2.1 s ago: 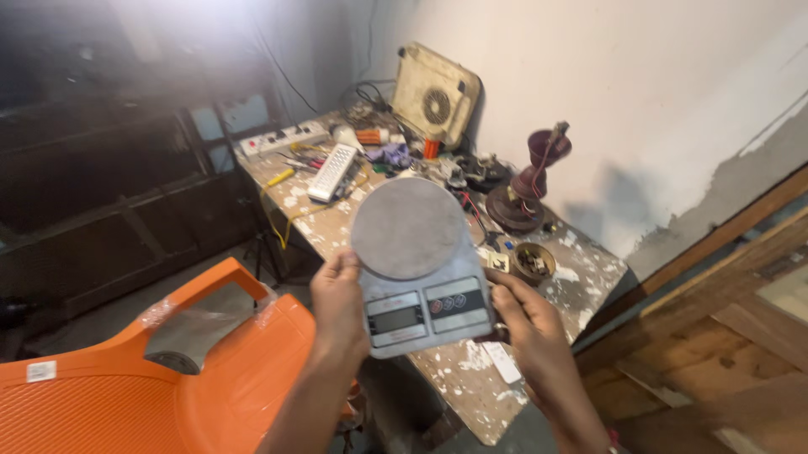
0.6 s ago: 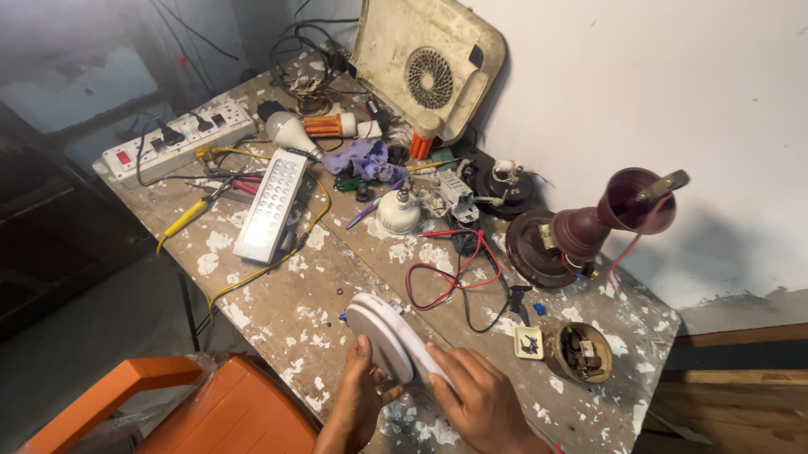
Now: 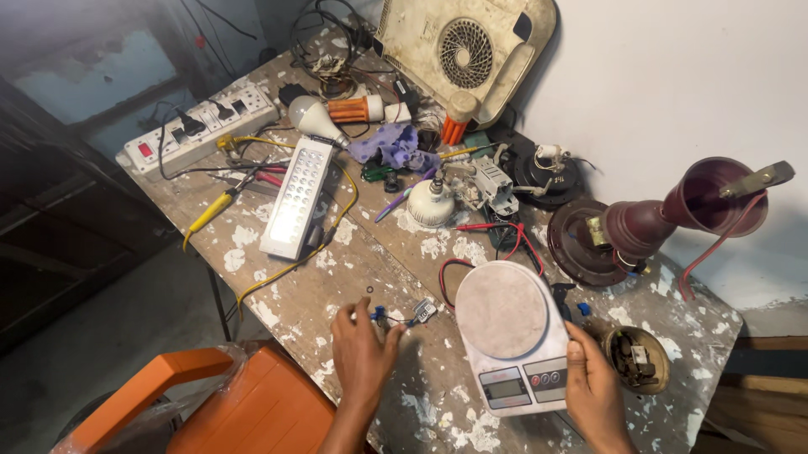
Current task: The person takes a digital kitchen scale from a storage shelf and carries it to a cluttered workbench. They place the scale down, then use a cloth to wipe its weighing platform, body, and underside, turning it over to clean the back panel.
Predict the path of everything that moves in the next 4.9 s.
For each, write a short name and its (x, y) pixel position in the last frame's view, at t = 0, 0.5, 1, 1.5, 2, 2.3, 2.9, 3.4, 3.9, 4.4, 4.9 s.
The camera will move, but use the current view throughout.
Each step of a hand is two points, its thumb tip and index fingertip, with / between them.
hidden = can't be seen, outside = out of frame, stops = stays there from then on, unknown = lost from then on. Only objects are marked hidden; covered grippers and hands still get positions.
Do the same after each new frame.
white digital kitchen scale: (515, 337) (539, 353) (508, 328) (386, 321) (286, 351) (292, 350) (295, 351) (303, 352) (340, 342) (345, 338) (358, 332)
small grey component with blue wires: (417, 313) (426, 312) (433, 313) (441, 324) (447, 333) (447, 333) (447, 333) (447, 333) (447, 333) (436, 338) (531, 345)
left hand: (403, 328)/(364, 300) (437, 337)/(433, 333) (428, 312)/(414, 296) (327, 345)/(354, 333) (213, 377)/(254, 359) (224, 365)/(259, 353) (226, 361)/(259, 350) (233, 364)/(267, 351) (281, 342)/(299, 346) (287, 333)/(303, 340) (304, 324)/(317, 330)
right hand: (572, 346)/(566, 327) (607, 372)/(598, 351) (567, 334)/(561, 315) (444, 321)/(437, 306) (368, 295)/(372, 287) (369, 304)/(374, 299) (367, 322)/(364, 316) (362, 324)/(365, 319) (497, 333)/(502, 326) (426, 370)/(429, 333) (517, 354)/(520, 342)

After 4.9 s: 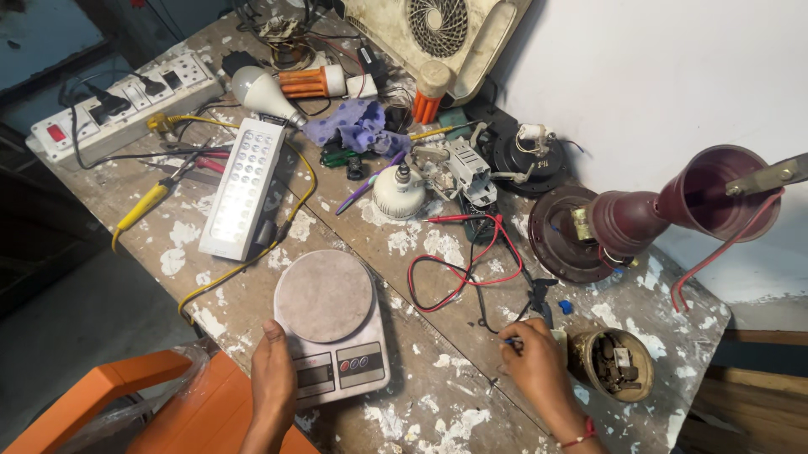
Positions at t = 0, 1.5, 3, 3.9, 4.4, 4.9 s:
white digital kitchen scale: (331, 327) (318, 328) (334, 333) (342, 332) (358, 316) (368, 306)
left hand: (268, 321)/(287, 324) (252, 325)/(277, 328) (271, 330)/(293, 334) (280, 330)/(301, 335) (299, 323)/(308, 314) (316, 321)/(314, 304)
right hand: (501, 348)/(505, 336) (407, 412)/(410, 402) (493, 343)/(493, 330) (438, 352)/(445, 338) (408, 324)/(407, 314) (415, 318)/(418, 302)

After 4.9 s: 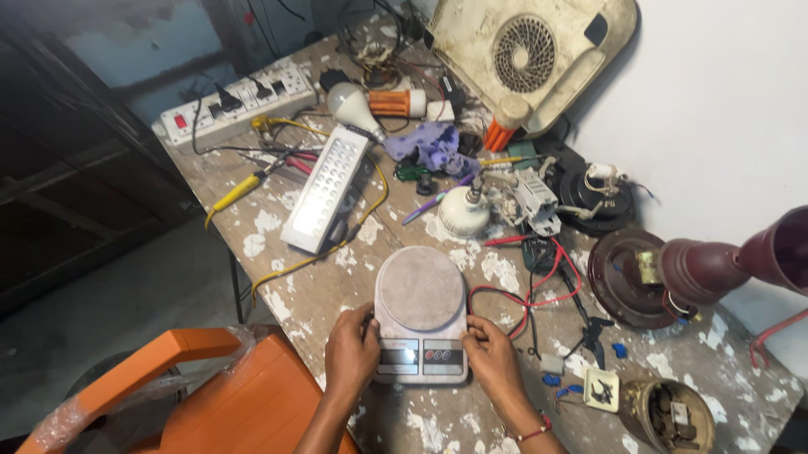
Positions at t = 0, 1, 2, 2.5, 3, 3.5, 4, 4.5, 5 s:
left hand: (373, 320)/(372, 304) (369, 336)/(361, 327) outside unknown
right hand: (464, 335)/(467, 320) (474, 343)/(476, 331) outside unknown

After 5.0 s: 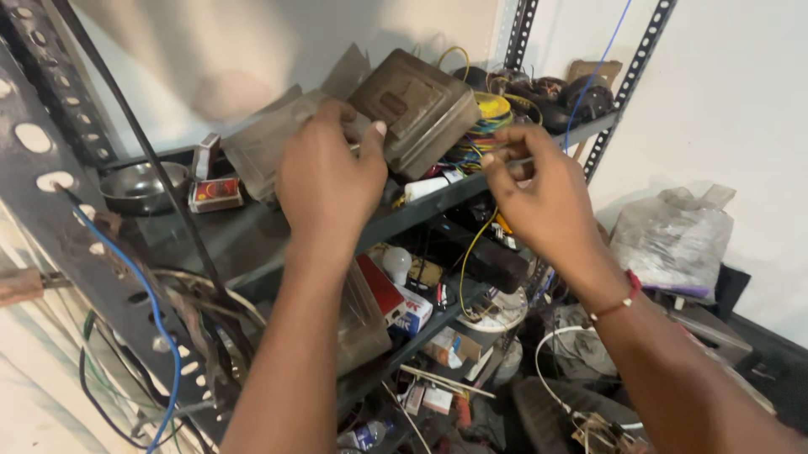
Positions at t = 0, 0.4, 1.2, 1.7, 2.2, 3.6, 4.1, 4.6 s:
brownish plastic wrench box with red logo: (412, 111) (410, 111) (399, 107) (409, 96) (493, 98) (586, 412) outside outside
flat translucent plastic case: (280, 144) (295, 125) (308, 123) (300, 132) (289, 135) stops
left hand: (376, 127)/(350, 119) (340, 121)/(324, 130) (340, 125)/(317, 142) (344, 125)/(322, 140) (364, 132)/(333, 140) outside/(575, 386) outside outside
right hand: (486, 159)/(501, 137) (445, 98)/(471, 95) (403, 107)/(447, 73) (430, 80)/(457, 66) (564, 98)/(552, 84) (784, 446)/(674, 390) outside outside

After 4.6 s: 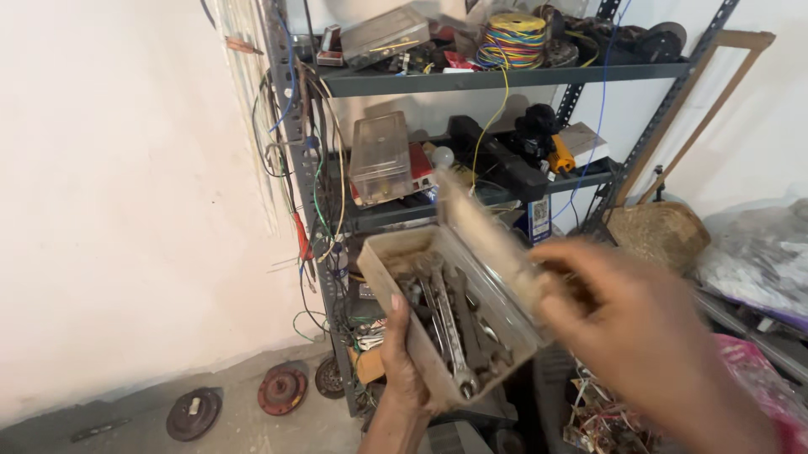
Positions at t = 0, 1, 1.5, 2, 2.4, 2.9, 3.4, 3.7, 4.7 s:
brownish plastic wrench box with red logo: (454, 309) (499, 235) (505, 69) (482, 4) (461, 24) (454, 13) (457, 12) (455, 6) (462, 16)
clear plastic screwdriver box: (381, 156) (381, 156) (381, 156) (381, 156) (381, 156) (381, 156) (381, 156) (381, 156) (410, 165)
left hand: (396, 300)/(442, 284) (458, 227)/(505, 214) (471, 54)/(474, 73) (376, 45)/(355, 13) (377, 41)/(349, 22) (377, 42)/(348, 20) (367, 44)/(346, 25) (384, 52)/(368, 29) (387, 175)/(374, 167)
right hand: (545, 283)/(543, 260) (544, 304)/(543, 230) (522, 123)/(543, 61) (490, 45)/outside (479, 47)/(445, 26) (464, 34)/outside (455, 58)/(442, 13) (442, 64)/(443, 25) (454, 179)/(444, 193)

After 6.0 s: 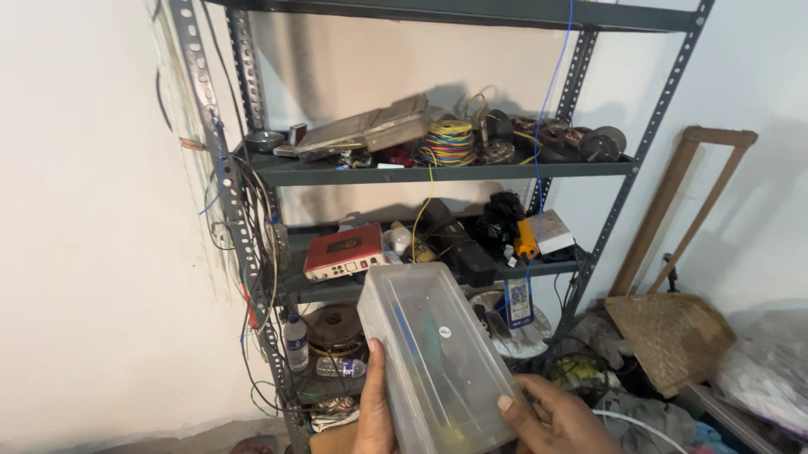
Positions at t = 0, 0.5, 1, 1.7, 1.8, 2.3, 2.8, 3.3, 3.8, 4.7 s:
clear plastic screwdriver box: (436, 357) (413, 335) (406, 369) (382, 393) (382, 399) (426, 434) (443, 431) (424, 427) (380, 398) (434, 423)
left hand: (372, 340)/(429, 339) (348, 339)/(403, 346) (334, 353)/(390, 347) (304, 384)/(377, 400) (305, 399)/(372, 399) (270, 421)/(314, 388) (330, 449)/(337, 403) (296, 417)/(327, 394) (276, 409)/(308, 388) (350, 410)/(344, 386)
right hand: (508, 398)/(506, 394) (474, 368)/(476, 354) outside (452, 447)/(451, 414) outside/(443, 419) (500, 407)/(474, 404) (491, 350)/(453, 354) (474, 343)/(453, 340) (494, 309)/(441, 326) (468, 378)/(434, 393)

